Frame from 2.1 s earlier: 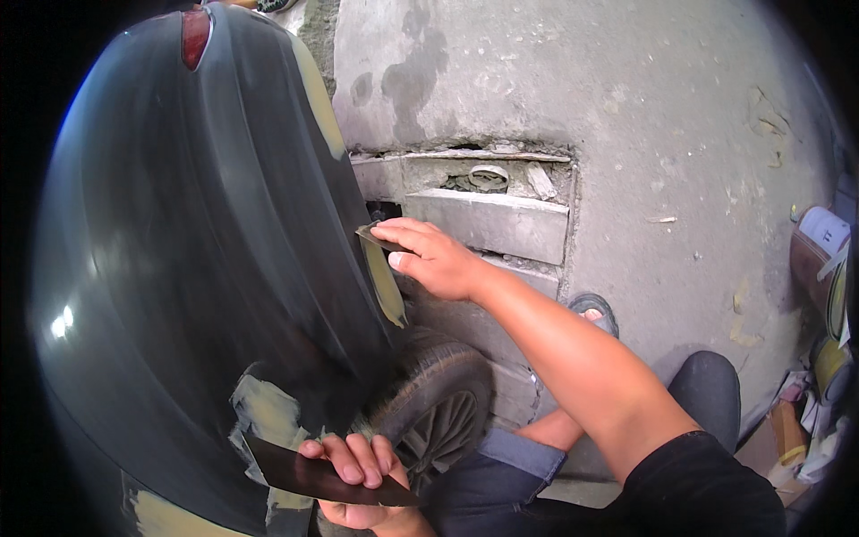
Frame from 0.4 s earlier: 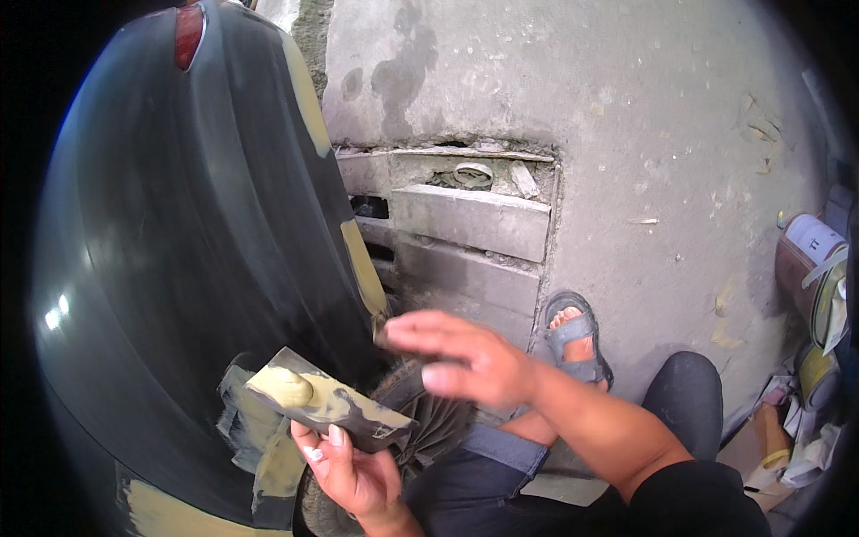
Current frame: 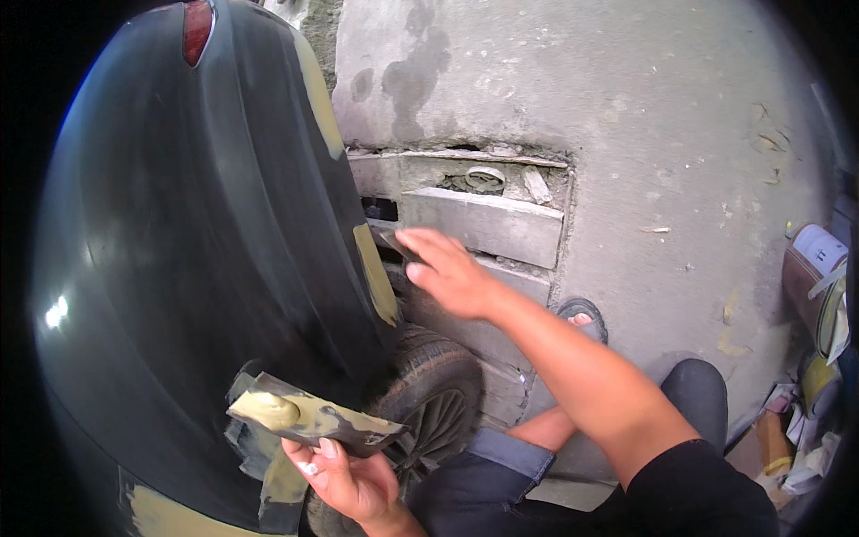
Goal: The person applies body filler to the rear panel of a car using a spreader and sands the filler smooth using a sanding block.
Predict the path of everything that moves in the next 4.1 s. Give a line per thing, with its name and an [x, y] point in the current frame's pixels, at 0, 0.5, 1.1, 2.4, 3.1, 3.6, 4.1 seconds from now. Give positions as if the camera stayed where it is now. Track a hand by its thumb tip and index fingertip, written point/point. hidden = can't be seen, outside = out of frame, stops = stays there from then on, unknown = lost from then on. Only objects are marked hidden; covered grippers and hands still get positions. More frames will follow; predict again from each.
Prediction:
metal palette blade with lump of filler: [317, 418] [313, 435] [333, 413] [320, 422] [338, 393] [331, 420] [328, 421]
thin metal filler spreader: [400, 247] [384, 310] [386, 396] [363, 222] [392, 385] [385, 255] [386, 252]
left hand: [326, 446]/[289, 410] [322, 455]/[282, 423] [335, 444]/[304, 411] [326, 449]/[290, 414] [340, 424]/[312, 388] [333, 441]/[303, 408] [334, 445]/[302, 413]
right hand: [412, 276]/[398, 240] [397, 329]/[381, 295] [432, 430]/[394, 391] [381, 248]/[368, 216] [439, 426]/[395, 382] [398, 279]/[392, 258] [402, 279]/[397, 256]

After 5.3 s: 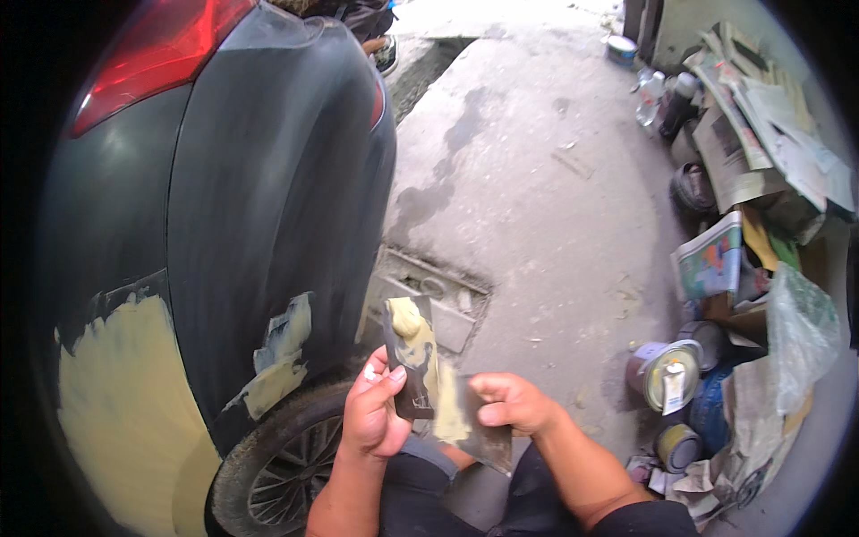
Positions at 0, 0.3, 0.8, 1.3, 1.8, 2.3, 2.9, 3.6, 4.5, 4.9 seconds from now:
metal palette blade with lump of filler: [413, 356] [444, 358] [462, 370] [457, 387] [475, 368] [458, 336] [443, 294] [503, 143] [369, 168] [358, 159]
thin metal filler spreader: [472, 420] [538, 344] [516, 393] [523, 422] [599, 297] [535, 321] [617, 348] [561, 165] [428, 217] [407, 162]
left hand: [401, 371]/[404, 346] [425, 382]/[422, 344] [451, 412]/[451, 366] [450, 398]/[459, 358] [457, 394]/[459, 349] [452, 372]/[441, 335] [433, 306]/[424, 279] [503, 157]/[497, 149] [371, 179]/[358, 155] [356, 165]/[351, 144]
right hand: [486, 405]/[468, 391] [541, 345]/[526, 327] [530, 391]/[536, 356] [579, 430]/[534, 436] [589, 356]/[580, 316] [546, 366]/[534, 338] [623, 361]/[617, 323] [562, 156]/[558, 157] [431, 220]/[416, 212] [416, 169]/[403, 161]

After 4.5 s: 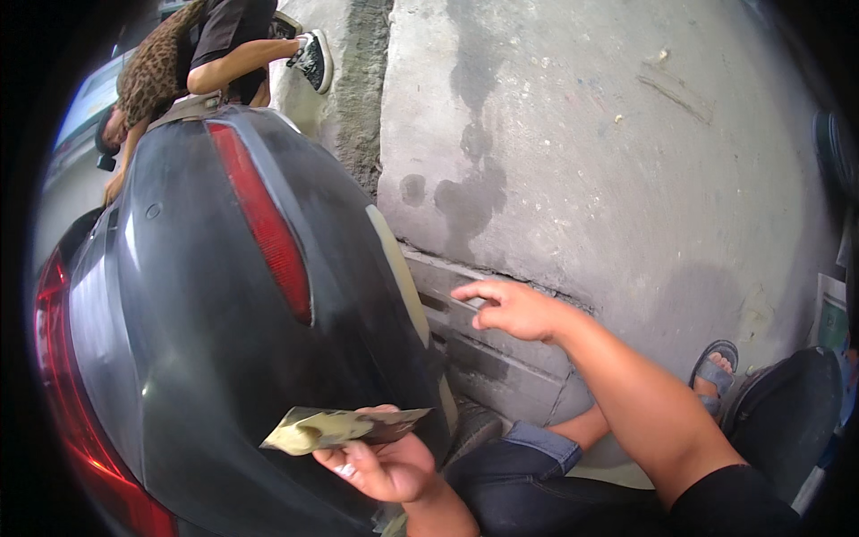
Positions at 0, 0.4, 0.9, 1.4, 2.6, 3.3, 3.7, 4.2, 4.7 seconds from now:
metal palette blade with lump of filler: [344, 428] [322, 423] [326, 417] [323, 417] [316, 439] [330, 388] [318, 410] [319, 429] [318, 433]
thin metal filler spreader: [472, 305] [405, 226] [382, 218] [388, 230] [437, 344] [415, 401] [420, 242] [392, 247] [435, 334]
left hand: [356, 448]/[319, 427] [327, 447]/[299, 420] [328, 439]/[299, 413] [329, 441]/[300, 414] [320, 460]/[300, 432] [339, 421]/[308, 390] [320, 441]/[286, 413] [323, 458]/[295, 428] [321, 461]/[293, 431]
right hand: [477, 323]/[454, 294] [422, 241]/[400, 217] [403, 237]/[380, 215] [410, 248]/[379, 223] [450, 371]/[427, 339] [463, 417]/[416, 375] [434, 267]/[410, 225] [414, 271]/[381, 239] [450, 359]/[422, 333]

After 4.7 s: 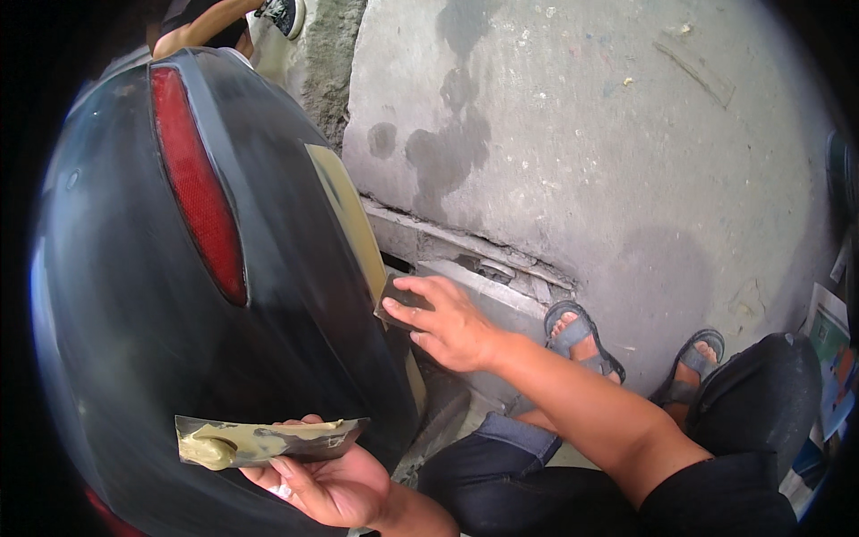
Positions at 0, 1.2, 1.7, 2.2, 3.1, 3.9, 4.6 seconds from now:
metal palette blade with lump of filler: [268, 442] [262, 439] [264, 443] [262, 453] [262, 452] [257, 406] [258, 364]
thin metal filler spreader: [401, 306] [416, 352] [410, 339] [407, 323] [407, 335] [381, 424] [394, 326]
left hand: [276, 475]/[240, 443] [267, 464]/[228, 435] [269, 470]/[230, 439] [269, 479]/[229, 446] [268, 484]/[230, 448] [274, 442]/[237, 400] [285, 414]/[235, 390]
right hand: [419, 335]/[386, 306] [431, 367]/[408, 332] [418, 358]/[403, 324] [411, 342]/[402, 318] [414, 348]/[398, 312] [440, 450]/[363, 413] [428, 354]/[377, 333]

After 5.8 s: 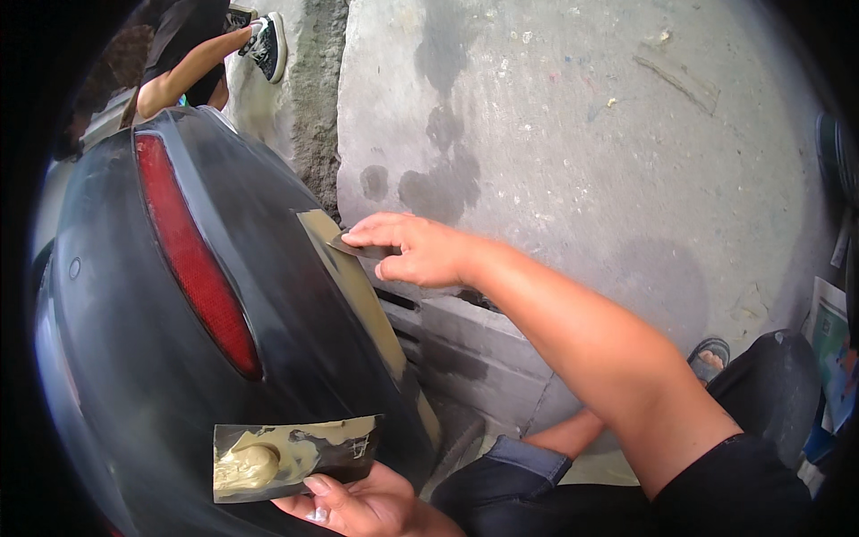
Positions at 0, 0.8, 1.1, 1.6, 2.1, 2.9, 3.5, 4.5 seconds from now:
metal palette blade with lump of filler: [295, 458] [301, 453] [300, 437] [314, 468] [307, 466] [307, 466] [308, 470] [306, 478]
thin metal filler spreader: [362, 246] [423, 360] [410, 399] [322, 207] [394, 330] [370, 294] [327, 215] [376, 311]
left hand: [306, 485]/[262, 463] [307, 486]/[260, 455] [309, 479]/[264, 447] [322, 496]/[274, 468] [315, 496]/[267, 466] [314, 496]/[268, 468] [314, 501]/[267, 469] [309, 508]/[267, 478]
right hand: [385, 269]/[349, 240] [438, 384]/[408, 352] [443, 428]/[394, 406] [343, 231]/[329, 204] [407, 360]/[381, 315] [384, 325]/[358, 279] [346, 245]/[326, 215] [406, 334]/[364, 298]

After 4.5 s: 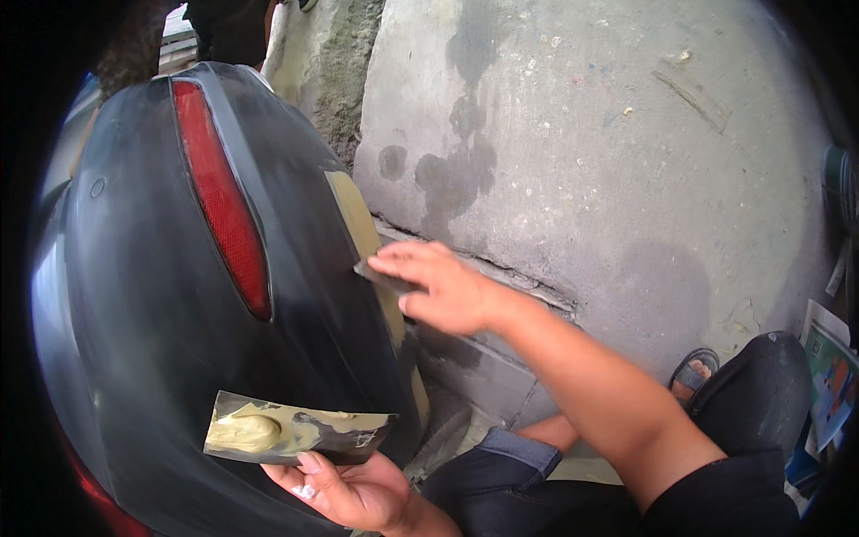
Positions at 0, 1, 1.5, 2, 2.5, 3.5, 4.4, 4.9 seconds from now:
metal palette blade with lump of filler: [298, 431] [311, 415] [390, 406] [331, 475] [319, 502] [311, 517] outside hidden
thin metal filler spreader: [385, 277] [438, 323] [374, 325] [321, 403] [276, 434] [269, 441] [530, 268] outside
left hand: [297, 462]/[257, 428] [315, 447]/[276, 408] [384, 436]/[373, 386] [343, 477]/[306, 427] [319, 502]/[279, 454] [318, 522]/[275, 470] outside/[403, 507] unknown
right hand: [412, 302]/[376, 263] [448, 350]/[420, 300] [421, 250]/[372, 244] [371, 217]/[360, 172] [417, 336]/[405, 288] [420, 421]/[413, 362] [569, 310]/[574, 317] unknown

